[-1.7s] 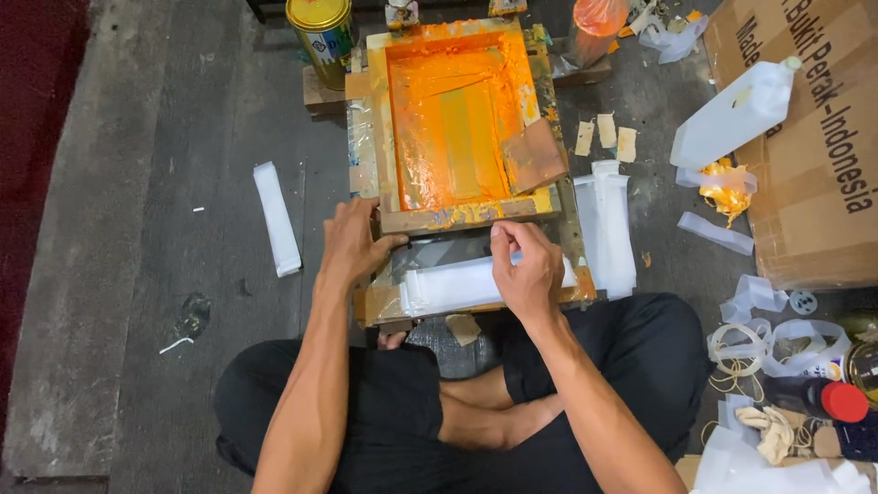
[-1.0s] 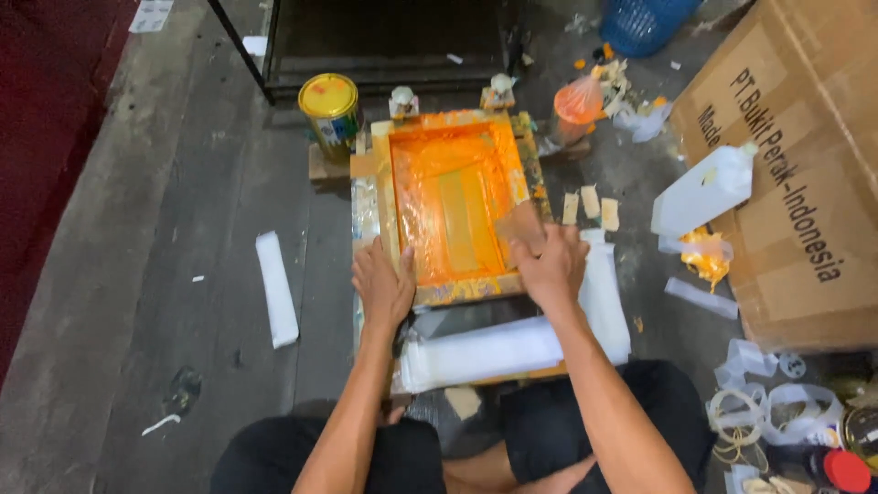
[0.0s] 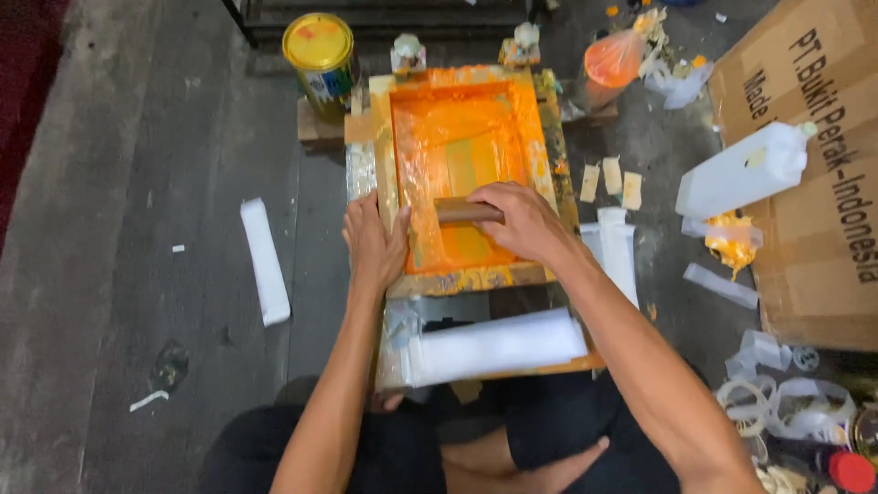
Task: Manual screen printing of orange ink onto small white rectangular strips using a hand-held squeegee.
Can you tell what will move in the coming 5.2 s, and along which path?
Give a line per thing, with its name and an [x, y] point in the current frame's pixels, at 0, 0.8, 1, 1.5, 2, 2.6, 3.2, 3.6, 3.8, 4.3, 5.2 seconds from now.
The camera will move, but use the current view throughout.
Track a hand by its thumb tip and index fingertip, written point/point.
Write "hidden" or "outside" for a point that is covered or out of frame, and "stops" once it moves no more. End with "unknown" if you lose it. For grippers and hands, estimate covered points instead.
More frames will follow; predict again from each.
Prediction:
brown wooden squeegee: [468, 211] [481, 245] [467, 155] [474, 214] [482, 254] [466, 151] [476, 236] [482, 246] [482, 248] [465, 144] [481, 246]
left hand: [407, 204]/[378, 190] [399, 210]/[376, 189] [388, 200]/[379, 185] [397, 202]/[377, 179] [399, 203]/[373, 179] [395, 209]/[378, 187] [395, 205]/[376, 184] [396, 206]/[374, 182] [399, 205]/[379, 184] [399, 210]/[381, 187] [395, 204]/[376, 181]
right hand: [480, 216]/[466, 207] [493, 251]/[480, 239] [479, 171]/[466, 155] [482, 221]/[472, 209] [493, 264]/[478, 251] [473, 159]/[463, 147] [483, 242]/[478, 225] [488, 257]/[488, 237] [491, 261]/[486, 239] [475, 156]/[472, 140] [495, 255]/[488, 239]

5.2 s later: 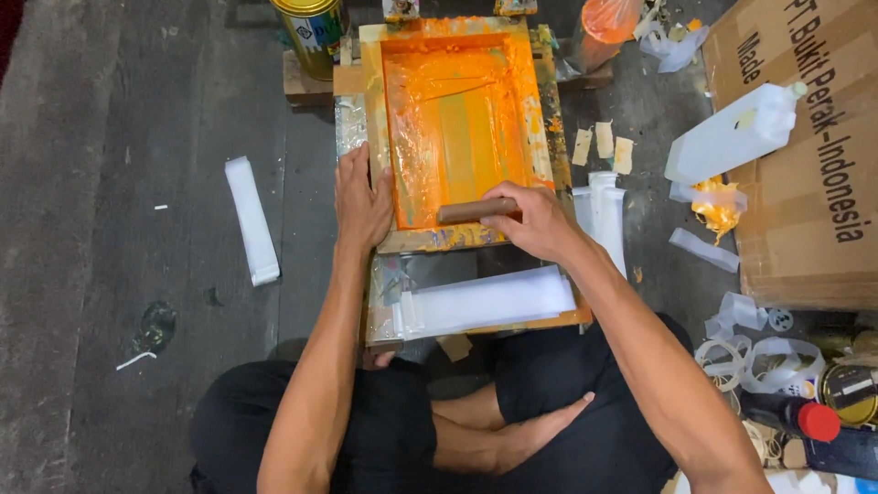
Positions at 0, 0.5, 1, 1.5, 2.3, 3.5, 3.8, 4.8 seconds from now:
brown wooden squeegee: [476, 211] [468, 145] [462, 126] [473, 206] [468, 108] [474, 220] [474, 150] [469, 201]
left hand: [387, 167]/[367, 143] [388, 176]/[374, 153] [387, 172]/[369, 149] [384, 166]/[367, 140] [388, 169]/[372, 147] [382, 179]/[367, 149] [437, 180]/[436, 145] [437, 214]/[436, 204]
right hand: [490, 221]/[483, 204] [479, 159]/[475, 140] [471, 140]/[468, 122] [486, 211]/[480, 198] [476, 121]/[471, 102] [484, 227]/[486, 212] [482, 167]/[487, 147] [488, 213]/[493, 202]

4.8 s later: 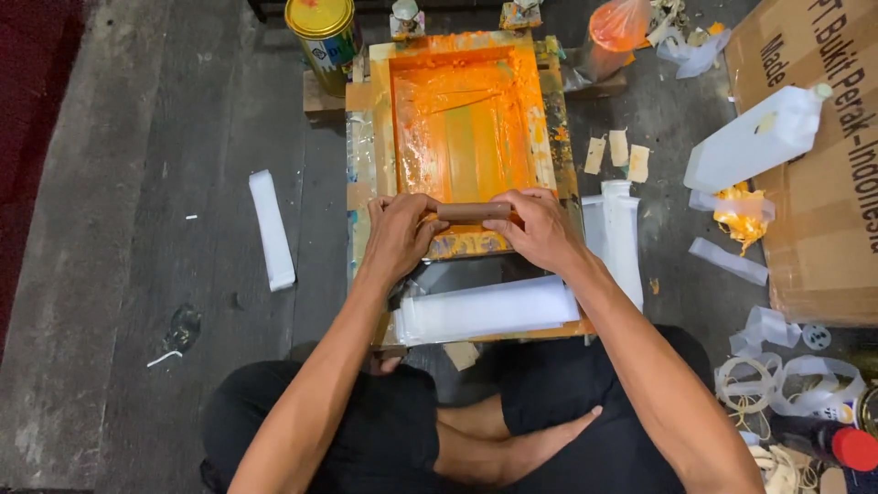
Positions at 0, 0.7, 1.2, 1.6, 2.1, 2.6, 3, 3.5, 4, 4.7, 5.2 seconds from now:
brown wooden squeegee: [473, 211] [466, 138] [462, 150] [469, 204] [476, 207] [462, 117] [460, 159] [466, 206] [470, 206] [459, 136] [461, 201]
left hand: [442, 225]/[441, 214] [435, 149]/[444, 137] [428, 158]/[439, 148] [434, 217]/[440, 209] [442, 221]/[441, 213] [427, 129]/[436, 116] [426, 167]/[435, 159] [432, 220]/[432, 212] [436, 217]/[433, 213] [427, 146]/[435, 135] [425, 211]/[430, 208]
right hand: [491, 223]/[497, 212] [496, 136]/[485, 133] [486, 156]/[489, 149] [490, 212]/[494, 206] [493, 219]/[501, 213] [485, 125]/[480, 117] [485, 164]/[482, 156] [484, 214]/[489, 206] [494, 218]/[502, 208] [487, 142]/[480, 135] [481, 207]/[483, 201]

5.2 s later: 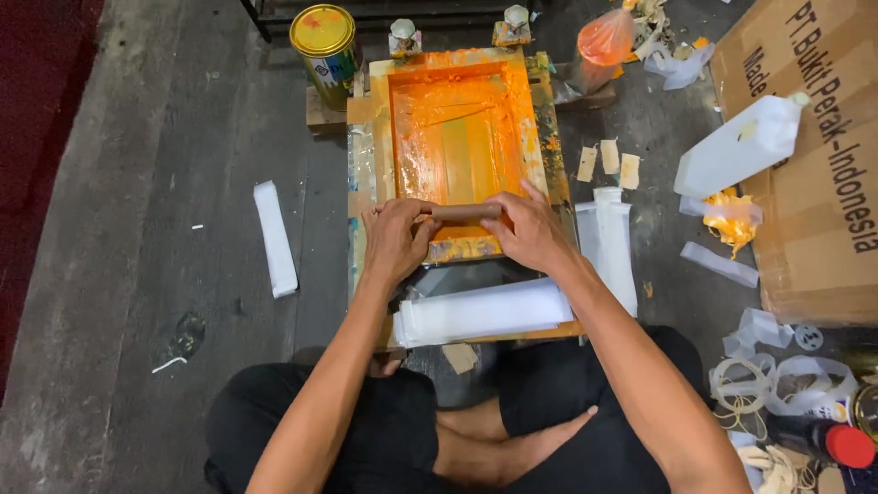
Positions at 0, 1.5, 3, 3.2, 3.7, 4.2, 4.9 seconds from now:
brown wooden squeegee: [465, 213] [461, 179] [461, 143] [463, 167] [468, 227] [470, 217] [454, 142]
left hand: [431, 223]/[436, 219] [429, 186]/[434, 185] [429, 156]/[435, 150] [428, 176]/[436, 172] [436, 240]/[436, 235] [436, 228]/[437, 224] [420, 153]/[427, 149]
right hand: [485, 218]/[486, 213] [482, 185]/[483, 180] [484, 146]/[480, 145] [486, 173]/[486, 168] [491, 233]/[502, 233] [495, 227]/[505, 220] [477, 146]/[473, 142]

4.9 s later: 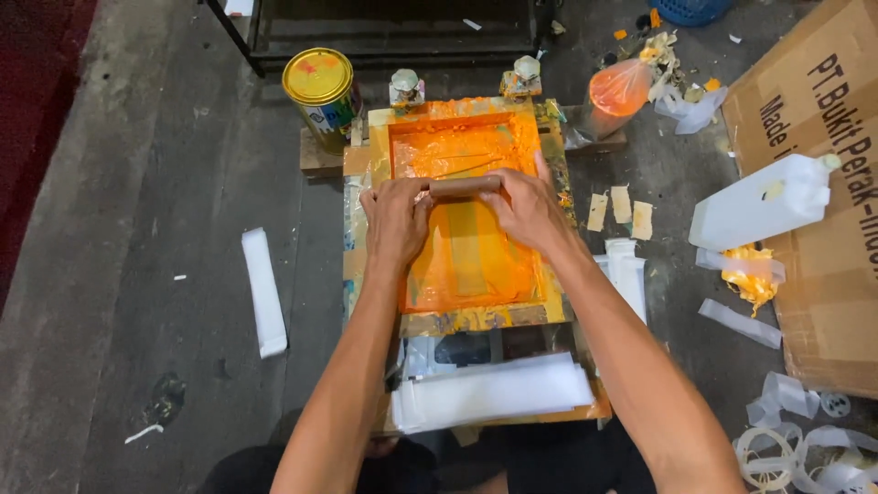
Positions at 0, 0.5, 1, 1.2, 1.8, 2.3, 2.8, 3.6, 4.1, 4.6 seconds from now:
brown wooden squeegee: [464, 187] [475, 268] [479, 283] [480, 266] [463, 187] [471, 267] [474, 280] [462, 201] [467, 267] [472, 267]
left hand: [427, 198]/[435, 193] [440, 281]/[439, 277] [445, 303]/[440, 295] [447, 281]/[442, 285] [429, 198]/[436, 190] [434, 278]/[434, 273] [439, 295]/[437, 287] [430, 211]/[435, 200] [433, 277]/[434, 276] [440, 279]/[438, 283]
right hand: [489, 191]/[484, 187] [502, 274]/[504, 272] [504, 289]/[513, 286] [502, 273]/[511, 267] [488, 192]/[490, 193] [496, 271]/[501, 271] [500, 285]/[517, 286] [487, 204]/[483, 194] [490, 275]/[498, 270] [497, 273]/[505, 268]

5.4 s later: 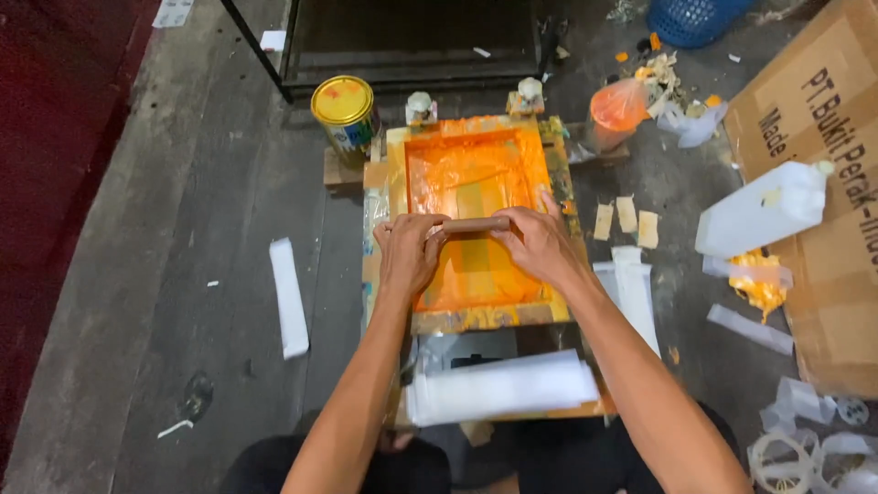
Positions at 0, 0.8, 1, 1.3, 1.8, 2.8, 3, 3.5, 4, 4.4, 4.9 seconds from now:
brown wooden squeegee: [475, 225] [484, 287] [480, 250] [469, 189] [471, 236] [482, 271] [474, 220] [471, 220] [474, 288] [476, 286] [464, 190]
left hand: [440, 232]/[448, 226] [447, 296]/[453, 288] [449, 259]/[455, 250] [435, 199]/[442, 190] [437, 245]/[445, 239] [446, 280]/[450, 275] [443, 228]/[451, 222] [435, 229]/[443, 227] [440, 298]/[442, 296] [440, 296]/[443, 291] [430, 198]/[438, 192]
right hand: [497, 229]/[497, 223] [507, 294]/[523, 290] [505, 252]/[501, 244] [493, 194]/[487, 188] [496, 238]/[494, 234] [510, 279]/[509, 272] [504, 222]/[493, 209] [498, 227]/[495, 223] [499, 296]/[512, 300] [502, 294]/[513, 292] [491, 195]/[487, 195]

